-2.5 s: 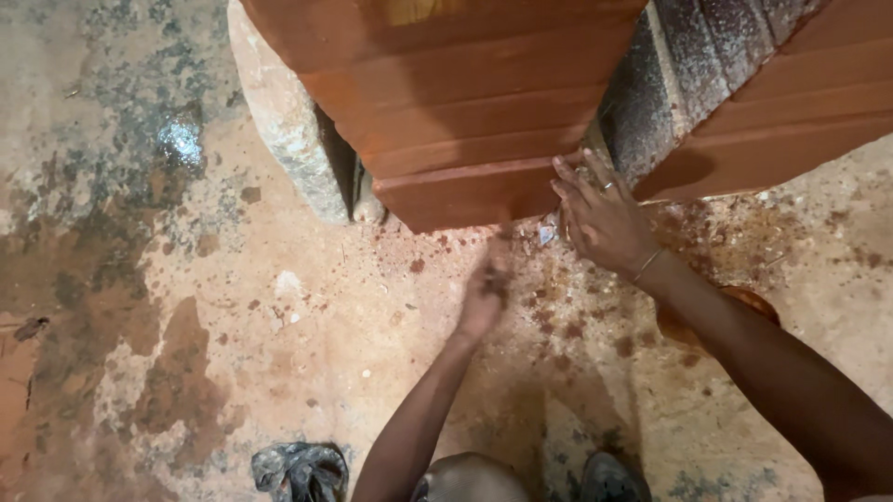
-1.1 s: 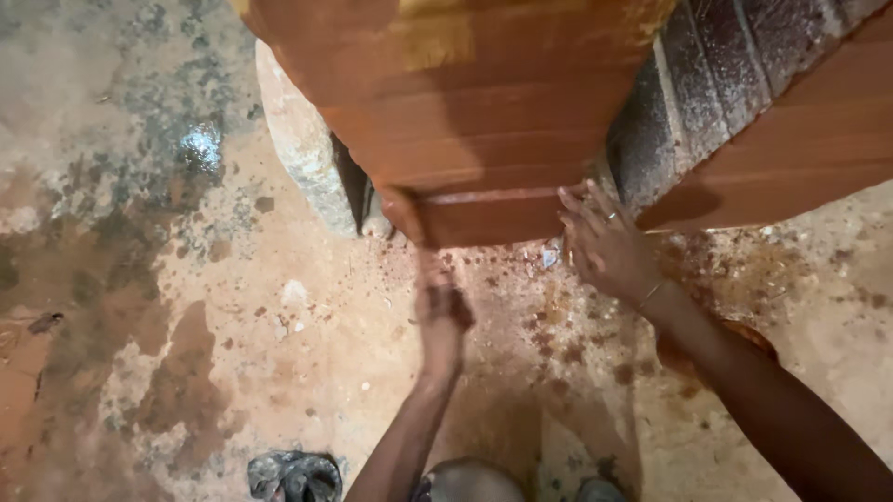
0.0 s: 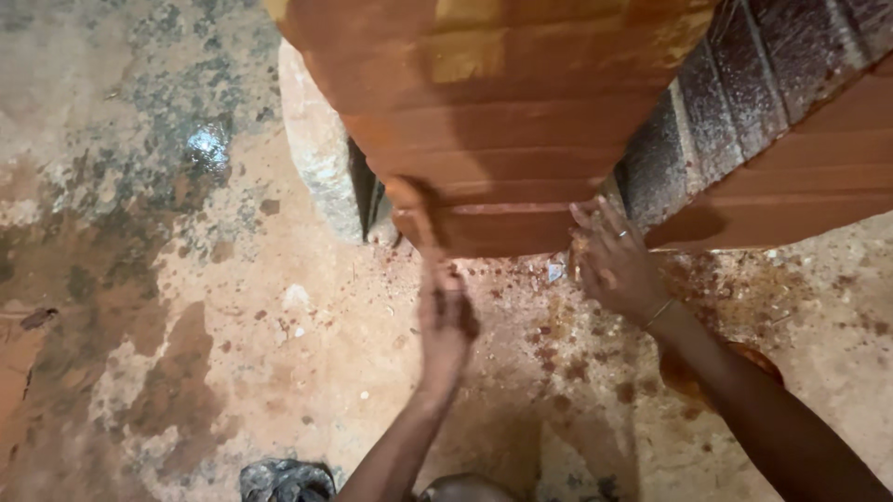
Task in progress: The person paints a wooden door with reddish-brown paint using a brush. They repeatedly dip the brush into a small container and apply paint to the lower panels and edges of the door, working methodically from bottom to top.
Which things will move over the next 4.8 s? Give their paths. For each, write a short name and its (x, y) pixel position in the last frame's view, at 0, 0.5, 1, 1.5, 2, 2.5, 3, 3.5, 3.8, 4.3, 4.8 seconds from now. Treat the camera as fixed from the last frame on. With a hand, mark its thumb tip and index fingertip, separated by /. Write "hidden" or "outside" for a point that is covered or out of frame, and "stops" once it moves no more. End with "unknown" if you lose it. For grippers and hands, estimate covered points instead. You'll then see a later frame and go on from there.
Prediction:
wooden-handled paintbrush: (423, 226) (446, 216) (470, 193) (375, 211) (443, 202) (347, 251) (536, 229) (353, 260) (491, 217) (383, 224) (572, 187)
left hand: (454, 277)/(446, 249) (463, 274)/(455, 236) (498, 275)/(460, 209) (397, 275)/(370, 222) (466, 280)/(436, 225) (378, 302)/(349, 259) (531, 298)/(527, 244) (380, 304)/(355, 266) (500, 280)/(490, 233) (403, 270)/(387, 222) (579, 266)/(568, 202)
right hand: (581, 259)/(576, 230) (581, 261)/(574, 235) (573, 264)/(574, 231) (575, 263)/(570, 231) (574, 264)/(573, 218) (574, 263)/(572, 228) (571, 264)/(575, 216) (574, 261)/(570, 226) (572, 262)/(573, 214) (571, 260)/(573, 209) (571, 259)/(574, 217)

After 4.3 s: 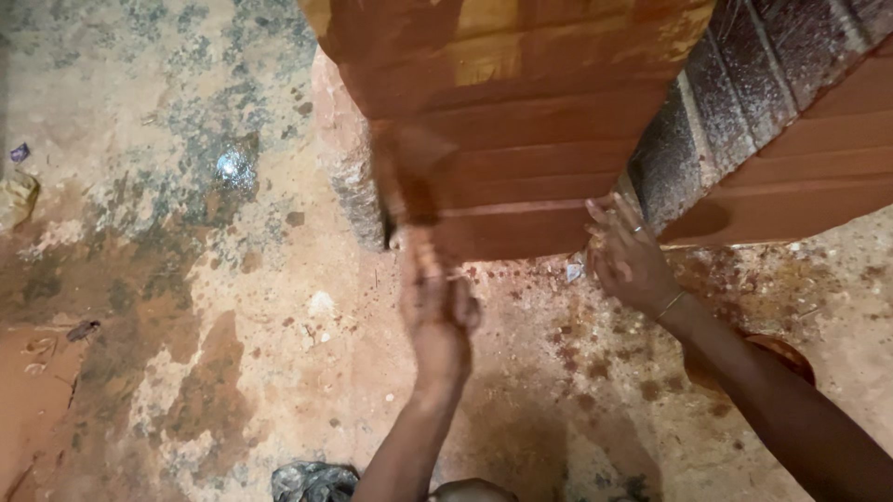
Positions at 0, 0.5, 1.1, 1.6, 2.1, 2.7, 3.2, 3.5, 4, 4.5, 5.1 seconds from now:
wooden-handled paintbrush: (416, 212) (595, 170) (381, 223) (588, 203) (423, 234) (587, 230) (392, 272) (543, 262) (411, 278) (552, 258) (452, 273)
left hand: (436, 254)/(418, 211) (604, 245)/(592, 186) (396, 269)/(373, 231) (595, 270)/(584, 215) (435, 275)/(434, 253) (571, 288)/(576, 247) (414, 298)/(395, 280) (523, 289)/(528, 270) (434, 305)/(414, 289) (543, 303)/(547, 277) (461, 298)/(462, 284)
right hand: (594, 250)/(594, 200) (594, 249)/(595, 209) (595, 254)/(592, 232) (591, 252)/(588, 227) (595, 251)/(591, 215) (598, 252)/(592, 227) (595, 253)/(591, 213) (595, 253)/(590, 222) (594, 253)/(589, 216) (593, 254)/(589, 223) (592, 254)/(589, 224)

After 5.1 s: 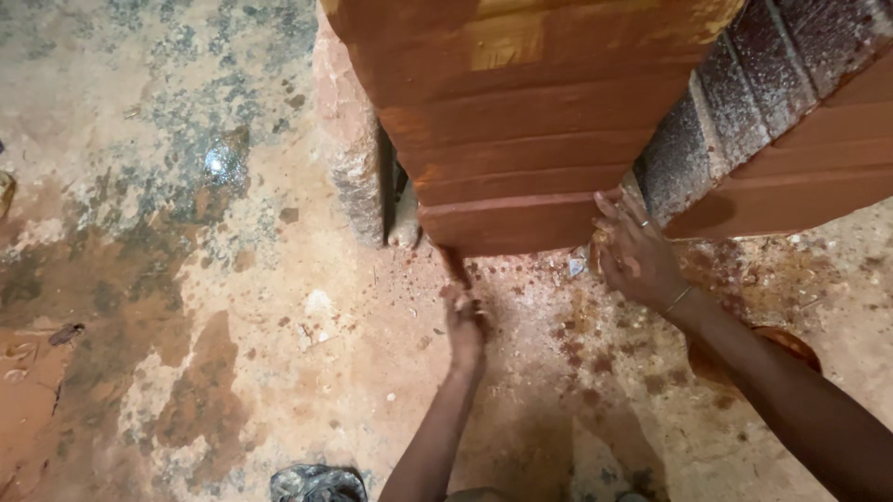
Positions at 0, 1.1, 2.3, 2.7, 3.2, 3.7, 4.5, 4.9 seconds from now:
wooden-handled paintbrush: (456, 269) (545, 268) (420, 265) (502, 250) (443, 248) (441, 250) (502, 241) (412, 261)
left hand: (466, 295)/(465, 281) (533, 305)/(538, 273) (436, 297)/(434, 282) (499, 289)/(505, 276) (463, 286)/(454, 266) (453, 295)/(443, 271) (501, 284)/(509, 264) (432, 289)/(419, 271)
right hand: (602, 248)/(598, 218) (603, 251)/(599, 217) (602, 249)/(602, 199) (601, 251)/(603, 198) (601, 250)/(596, 219) (596, 249)/(601, 192) stops

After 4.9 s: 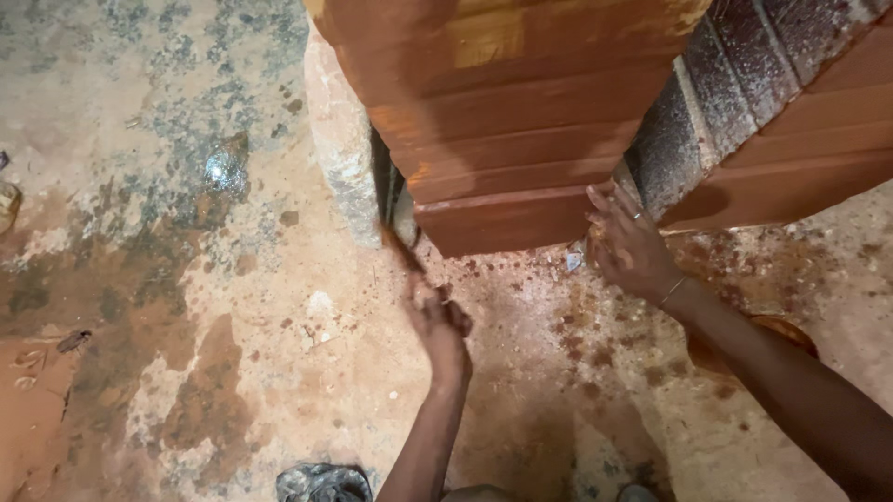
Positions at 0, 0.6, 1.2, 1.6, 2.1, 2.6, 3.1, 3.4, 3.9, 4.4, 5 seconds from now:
wooden-handled paintbrush: (409, 258) (468, 235) (534, 243) (424, 252) (539, 228) (380, 244) (563, 225) (387, 230) (498, 210) (424, 211) (425, 194)
left hand: (430, 285)/(417, 268) (478, 280)/(470, 254) (528, 292)/(532, 259) (442, 285)/(428, 266) (532, 285)/(531, 258) (412, 277)/(388, 260) (540, 277)/(542, 248) (418, 265)/(404, 246) (502, 275)/(497, 243) (431, 266)/(426, 249) (425, 276)/(415, 239)
right hand: (595, 242)/(596, 188) (595, 243)/(592, 193) (596, 243)/(591, 206) (596, 244)/(594, 191) (593, 241)/(596, 187) (596, 242)/(595, 190) (592, 240)/(595, 187) (596, 243)/(593, 193) (592, 241)/(594, 189) (594, 244)/(589, 202) (593, 245)/(590, 194)

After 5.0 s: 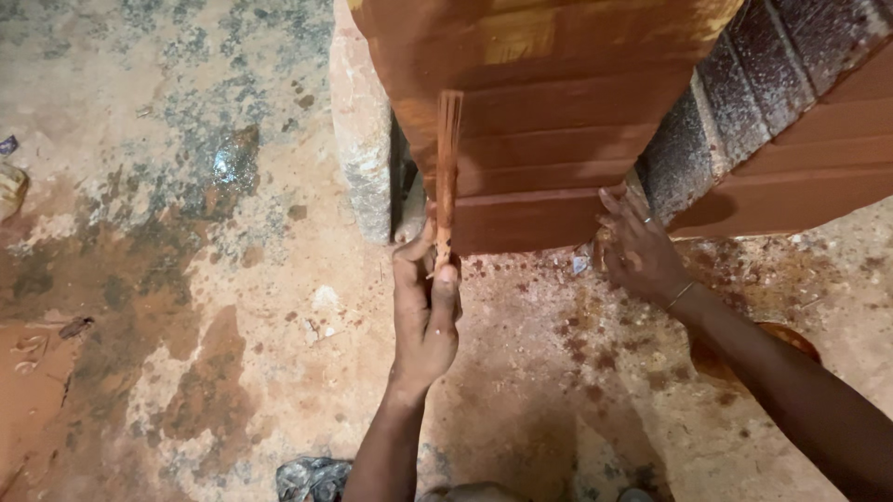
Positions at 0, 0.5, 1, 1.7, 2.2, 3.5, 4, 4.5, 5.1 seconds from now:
wooden-handled paintbrush: (446, 188) (437, 237) (441, 204) (685, 304) (752, 367) (768, 346) (632, 209) (449, 163) (424, 207)
left hand: (443, 269)/(433, 233) (447, 285)/(445, 269) (447, 257)/(442, 234) (630, 353)/(659, 313) (730, 384)/(731, 368) (697, 372)/(731, 345) (594, 282)/(600, 234) (444, 241)/(433, 194) (423, 280)/(413, 236)
right hand: (604, 247)/(603, 196) (607, 247)/(605, 197) (605, 245)/(608, 193) (760, 305)/(755, 267) (859, 394)/(846, 335) (815, 407)/(816, 348) (734, 350)/(738, 291) (577, 225)/(569, 180) (543, 184)/(527, 152)

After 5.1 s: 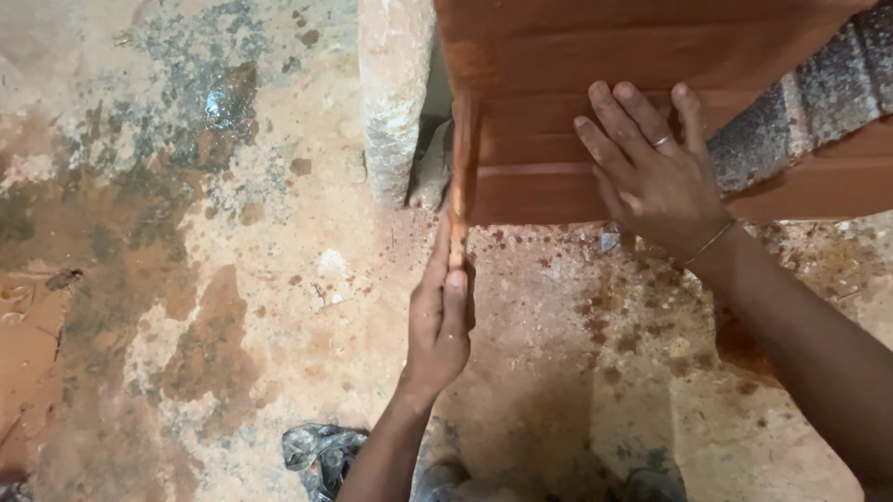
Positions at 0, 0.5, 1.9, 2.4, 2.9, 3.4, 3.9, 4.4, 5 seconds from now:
wooden-handled paintbrush: (460, 188) (478, 231) (482, 199) (333, 183) (497, 164) (371, 189) (688, 176) (449, 160) outside
left hand: (458, 275)/(446, 222) (475, 295)/(470, 254) (487, 265)/(481, 220) (369, 249)/(353, 199) (506, 261)/(496, 198) (398, 265)/(377, 213) (565, 283)/(566, 232) outside (374, 7)/outside
right hand: (599, 164)/(586, 126) (593, 172)/(574, 126) (616, 183)/(573, 130) (620, 179)/(575, 130) (611, 217)/(574, 160) (594, 298)/(574, 252) (652, 234)/(610, 243) (459, 216)/(435, 210) (879, 160)/(823, 160)

